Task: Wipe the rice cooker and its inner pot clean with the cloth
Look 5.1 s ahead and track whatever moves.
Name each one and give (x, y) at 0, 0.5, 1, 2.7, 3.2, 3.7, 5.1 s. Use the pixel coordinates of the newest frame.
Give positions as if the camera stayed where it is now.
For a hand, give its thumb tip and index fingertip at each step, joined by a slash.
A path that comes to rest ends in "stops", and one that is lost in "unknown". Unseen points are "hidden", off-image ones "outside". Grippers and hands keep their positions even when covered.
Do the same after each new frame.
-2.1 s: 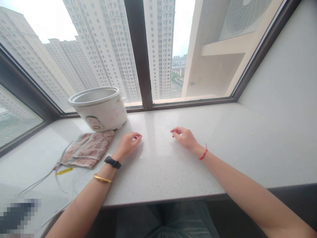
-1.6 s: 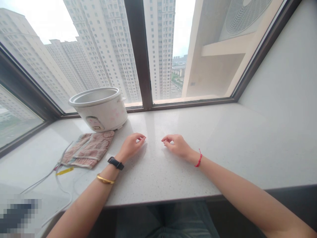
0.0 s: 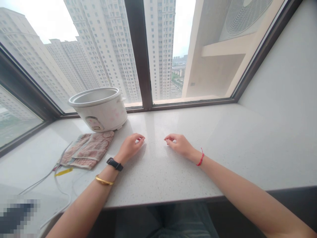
white rice cooker body: (101, 114) (101, 114) (101, 113) (162, 103) stops
silver inner pot: (95, 97) (95, 97) (94, 96) (160, 91) stops
pink patterned cloth: (88, 149) (88, 149) (88, 149) (88, 149) (81, 151) (130, 153) (169, 154)
left hand: (143, 139)/(145, 140) (108, 118)/(98, 109) (65, 93)/(76, 99) (128, 97)/(130, 99) (106, 141)/(101, 138) (144, 148)/(142, 147) (153, 144)/(154, 143)
right hand: (168, 141)/(164, 142) (163, 138)/(160, 139) (117, 106)/(127, 97) unknown

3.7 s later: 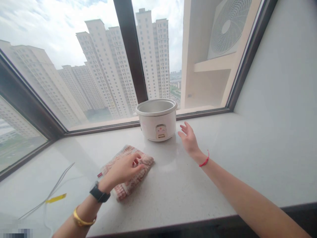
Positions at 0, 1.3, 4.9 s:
silver inner pot: (157, 106) (157, 106) (153, 153)
pink patterned cloth: (126, 172) (166, 171) (165, 215)
left hand: (143, 165)/(141, 164) (152, 160)/(153, 159) (151, 174)/(149, 162)
right hand: (179, 132)/(184, 122) (167, 160)/(164, 153) (143, 176)/(140, 179)

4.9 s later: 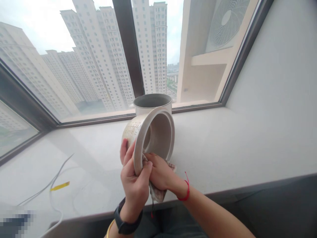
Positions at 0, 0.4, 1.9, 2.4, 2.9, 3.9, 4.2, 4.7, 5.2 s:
silver inner pot: (150, 140) (153, 147) (152, 142) (151, 144) (153, 146) (152, 148) (155, 149) (158, 153) (159, 154)
pink patterned cloth: (159, 187) (158, 172) (162, 159) (166, 153) (172, 126) (145, 136) (157, 138) (140, 165) (152, 185)
left hand: (147, 159)/(146, 148) (140, 152)/(136, 138) (143, 165)/(133, 165) (131, 157)/(119, 142) (134, 139)/(136, 116) (127, 136)/(124, 125) (127, 141)/(123, 130) (127, 149)/(122, 138) (126, 148)/(122, 138)
right hand: (140, 161)/(137, 164) (147, 169)/(147, 165) (162, 160)/(156, 155) (160, 157)/(159, 156) (167, 134)/(157, 135) (142, 145)/(132, 143) (156, 141)/(150, 135) (136, 153)/(130, 146) (148, 178)/(139, 176)

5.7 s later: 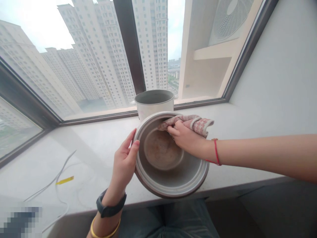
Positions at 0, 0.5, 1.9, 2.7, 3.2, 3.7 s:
silver inner pot: (170, 154) (172, 160) (159, 138) (157, 136) (159, 152) (148, 142)
pink patterned cloth: (188, 124) (156, 118) (199, 161) (187, 159) (205, 152) hidden
left hand: (139, 140)/(133, 131) (142, 141)/(138, 131) (142, 183)/(134, 165) (162, 176)/(159, 168) unknown
right hand: (172, 141)/(174, 147) (162, 136)/(147, 143) (187, 166)/(206, 149) (178, 160)/(199, 149) (198, 152)/(208, 134) unknown

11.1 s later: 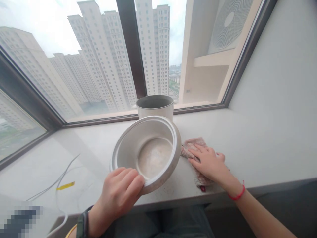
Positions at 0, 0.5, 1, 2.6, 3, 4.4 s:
white rice cooker body: (155, 110) (155, 110) (155, 110) (155, 114) (144, 121) (151, 133)
silver inner pot: (147, 153) (187, 154) (209, 112) (204, 112) stops
pink patterned cloth: (198, 159) (199, 160) (200, 162) (198, 160) (197, 149) (133, 141)
left hand: (140, 180)/(139, 190) (164, 185)/(166, 179) (142, 185)/(146, 174) (143, 103)/(139, 104) (124, 114)/(122, 110) (131, 126)/(128, 110)
right hand: (193, 156)/(189, 149) (217, 147)/(214, 144) (222, 113)/(228, 115) (193, 164)/(191, 151) (203, 153)/(196, 142) (126, 137)/(122, 137)

